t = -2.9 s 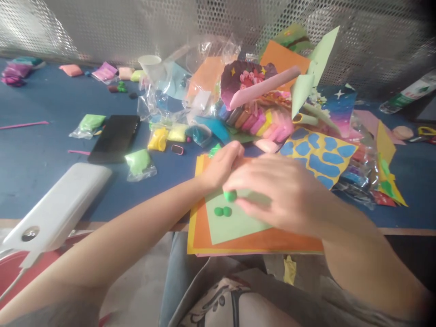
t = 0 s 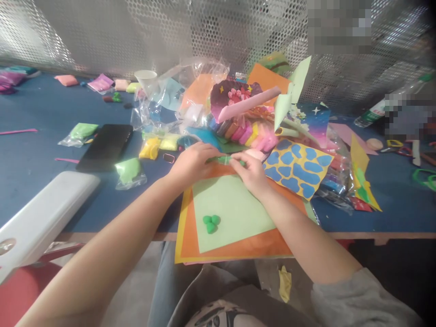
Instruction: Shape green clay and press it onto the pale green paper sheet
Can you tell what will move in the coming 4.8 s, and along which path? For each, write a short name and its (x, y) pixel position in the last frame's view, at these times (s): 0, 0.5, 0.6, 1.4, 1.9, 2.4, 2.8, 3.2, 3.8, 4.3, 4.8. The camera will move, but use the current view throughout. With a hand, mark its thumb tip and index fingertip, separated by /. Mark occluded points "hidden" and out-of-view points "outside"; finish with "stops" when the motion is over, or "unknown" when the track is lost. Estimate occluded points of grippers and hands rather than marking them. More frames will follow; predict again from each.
green clay piece: hidden (256, 157) (253, 159) (230, 162) (229, 164) (228, 165) (228, 165) (225, 164) (225, 161) (224, 162) (232, 160)
left hand: (214, 160)/(223, 158) (210, 164)/(224, 158) (210, 161)/(225, 154) (236, 166)/(232, 157) (235, 166)/(237, 162) (233, 168)/(235, 164) (232, 168)/(235, 165) (232, 167)/(228, 163) (228, 165)/(228, 162) (228, 165)/(231, 160) (233, 162)/(237, 150)
right hand: (232, 160)/(231, 162) (252, 149)/(255, 153) (250, 153)/(251, 149) (230, 159)/(224, 162) (225, 166)/(222, 164) (223, 169)/(219, 166) (223, 169)/(218, 165) (223, 168)/(221, 160) (223, 164)/(222, 163) (225, 162)/(223, 161) (234, 158)/(226, 156)

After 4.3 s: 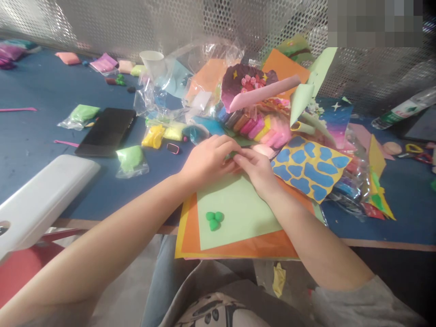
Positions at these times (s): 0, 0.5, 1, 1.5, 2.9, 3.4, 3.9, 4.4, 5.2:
green clay piece: (232, 155) (241, 154) (224, 159) (208, 163) hidden (210, 166) (209, 167) (206, 168) (213, 169)
left hand: (236, 159)/(239, 154) (243, 156)/(248, 143) (196, 115)/(223, 113) (184, 118)/(205, 115) (182, 117)/(207, 114) (182, 119)/(210, 115) (180, 117)/(208, 113) (185, 119)/(213, 115) (191, 118)/(219, 114)
right hand: (233, 155)/(230, 154) (243, 152)/(235, 149) (218, 185)/(199, 165) (216, 184)/(203, 160) (213, 187)/(195, 166) (225, 180)/(204, 157) (227, 177)/(207, 161) (223, 179)/(201, 161) (214, 172)/(209, 165)

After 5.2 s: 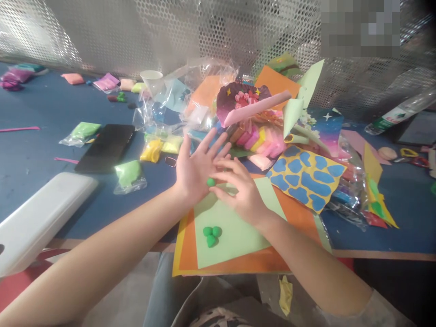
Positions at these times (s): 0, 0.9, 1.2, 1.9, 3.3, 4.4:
green clay piece: (211, 183) (219, 246) stops
left hand: (188, 135)/(216, 129) (244, 181)/(248, 177) (243, 182)/(249, 177) (244, 183)/(248, 180) stops
right hand: (213, 186)/(208, 179) (227, 247)/(219, 247) (228, 241)/(221, 245) (232, 248)/(218, 243) (227, 252)/(221, 246) (227, 245)/(211, 244)

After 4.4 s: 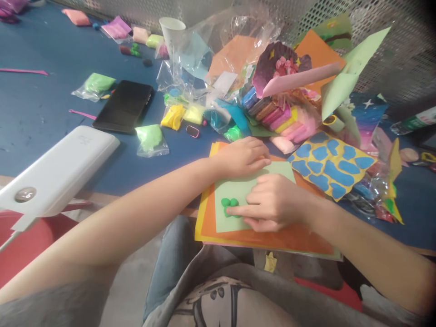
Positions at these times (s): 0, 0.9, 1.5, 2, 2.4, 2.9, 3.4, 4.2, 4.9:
green clay piece: (236, 212) (236, 212) (236, 212) (236, 212) (236, 212) (236, 212) (235, 213) (207, 239) (263, 274)
left hand: (269, 161)/(269, 161) (269, 163)/(269, 163) (269, 163)/(269, 163) (269, 163)/(268, 163) (269, 163)/(268, 163) (268, 163)/(267, 163) (260, 189)/(264, 170) (210, 238)/(224, 223) (259, 270)/(246, 216)
right hand: (246, 215)/(230, 213) (249, 209)/(234, 208) (241, 215)/(228, 202) (251, 211)/(238, 202) (242, 222)/(234, 201) (233, 222)/(230, 202) (266, 182)/(255, 182) (261, 198)/(249, 195) (289, 288)/(280, 276)

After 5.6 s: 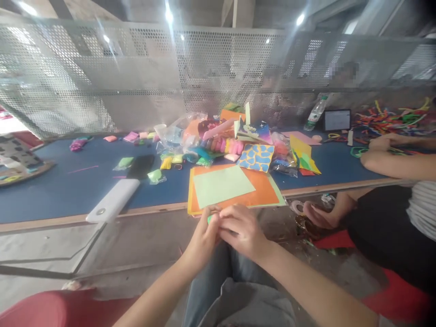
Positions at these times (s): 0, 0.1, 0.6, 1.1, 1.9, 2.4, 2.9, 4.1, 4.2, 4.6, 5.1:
green clay piece: (211, 219) (209, 220) (202, 227) (220, 161) (211, 159) (211, 159) hidden hidden hidden hidden hidden
left hand: (218, 210)/(223, 213) (210, 204)/(218, 213) (221, 233)/(216, 199) (201, 166)/(210, 162) (212, 165)/(209, 155) (210, 164)/(213, 152) (209, 162)/(217, 152) (213, 149)/(212, 155) (218, 156)/(213, 155) (220, 161)/(216, 160) (216, 156)/(214, 163)
right hand: (218, 225)/(213, 226) (215, 225)/(207, 223) (204, 216)/(201, 220) (218, 164)/(217, 164) (213, 161)/(208, 157) (215, 159)/(212, 159) (215, 171)/(210, 172) (214, 159)/(211, 156) (214, 158)/(214, 156) (214, 163)/(209, 160) (215, 157)/(216, 159)

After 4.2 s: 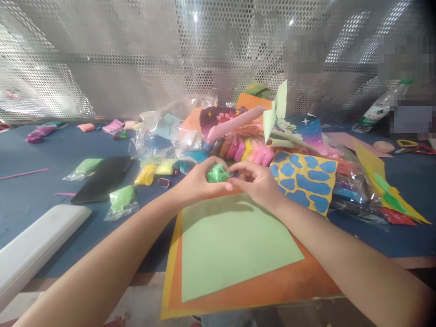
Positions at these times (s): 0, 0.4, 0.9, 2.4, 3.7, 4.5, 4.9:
small plastic bag of green clay: (218, 174) (219, 181) (216, 176) (219, 180) (216, 189) (218, 194) hidden
left hand: (235, 180)/(224, 172) (238, 191)/(230, 181) (230, 175)/(224, 183) (229, 168)/(224, 177) (229, 175)/(217, 186) (232, 181)/(224, 191) (213, 165)/(214, 164)
right hand: (226, 181)/(225, 175) (226, 190)/(217, 181) (228, 179)/(231, 182) (228, 177)/(233, 178) (224, 185)/(234, 194) (223, 192)/(240, 199) (243, 161)/(236, 157)

